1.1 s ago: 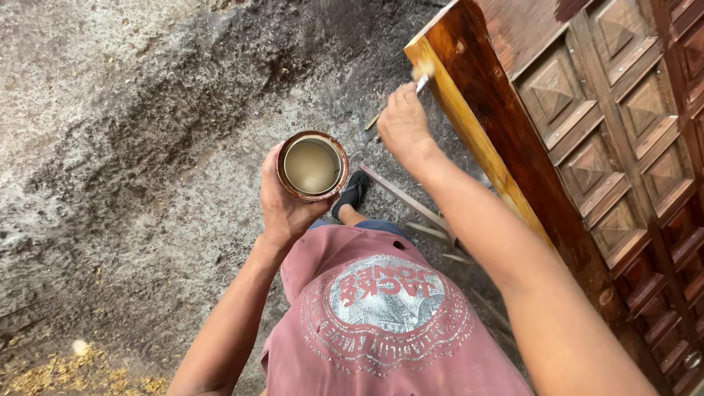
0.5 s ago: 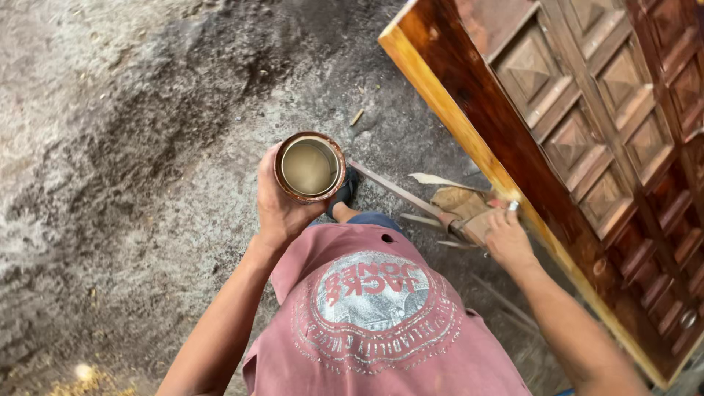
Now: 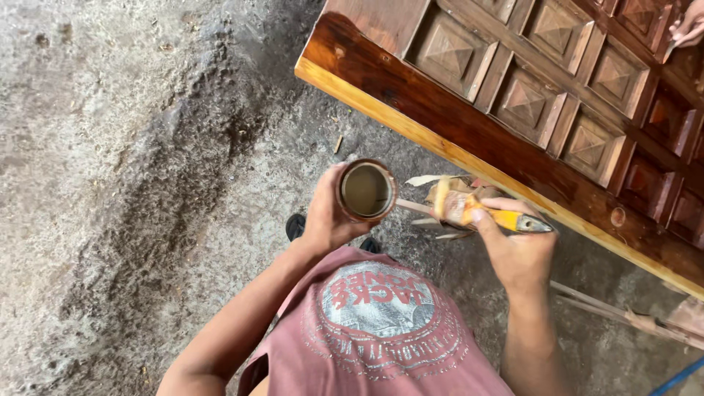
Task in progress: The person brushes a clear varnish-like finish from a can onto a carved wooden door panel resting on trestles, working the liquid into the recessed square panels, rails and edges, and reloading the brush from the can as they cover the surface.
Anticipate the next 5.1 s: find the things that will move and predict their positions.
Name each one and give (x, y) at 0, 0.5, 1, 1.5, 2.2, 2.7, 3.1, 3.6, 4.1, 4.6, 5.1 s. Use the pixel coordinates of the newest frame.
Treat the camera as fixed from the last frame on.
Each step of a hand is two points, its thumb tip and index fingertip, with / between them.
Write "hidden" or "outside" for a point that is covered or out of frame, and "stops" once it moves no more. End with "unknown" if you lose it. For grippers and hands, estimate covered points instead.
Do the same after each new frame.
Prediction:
open metal varnish can: (366, 190) (452, 211) (493, 217) (466, 189) (388, 164) (283, 129) (183, 82) (141, 52) (148, 41) (167, 30) (198, 9)
yellow-handled paintbrush: (489, 216) (471, 225) (537, 260) (522, 246) (486, 216) (412, 122) (284, 22) (298, 38) (285, 12) outside outside
left hand: (375, 220)/(344, 166) (449, 241)/(437, 188) (489, 247)/(486, 188) (466, 227)/(460, 158) (398, 202)/(373, 134) (311, 161)/(248, 108) (208, 115)/(135, 55) (169, 89)/(96, 25) (174, 77)/(103, 13) (189, 66)/(124, 2) (218, 46)/outside
right hand: (478, 212)/(488, 202) (455, 220)/(465, 212) (550, 265)/(547, 258) (532, 257)/(530, 246) (483, 213)/(484, 213) (403, 116)/(410, 112) (280, 24)/(295, 25) (295, 44)/(307, 45) (283, 1)/(296, 5) outside outside

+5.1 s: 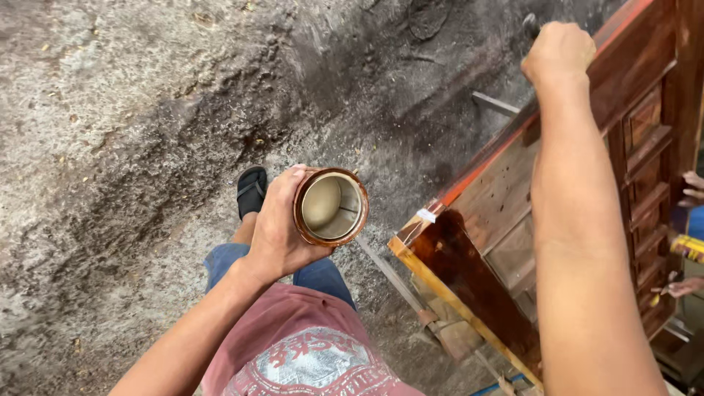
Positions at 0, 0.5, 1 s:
open metal varnish can: (331, 207) (357, 195) (365, 202)
yellow-handled paintbrush: (532, 55) (576, 38) (556, 153)
left hand: (332, 237)/(301, 174) (362, 224)/(331, 168) (370, 232)/(345, 176)
right hand: (529, 57)/(539, 47) (565, 39)/(582, 29) (541, 162)/(545, 152)

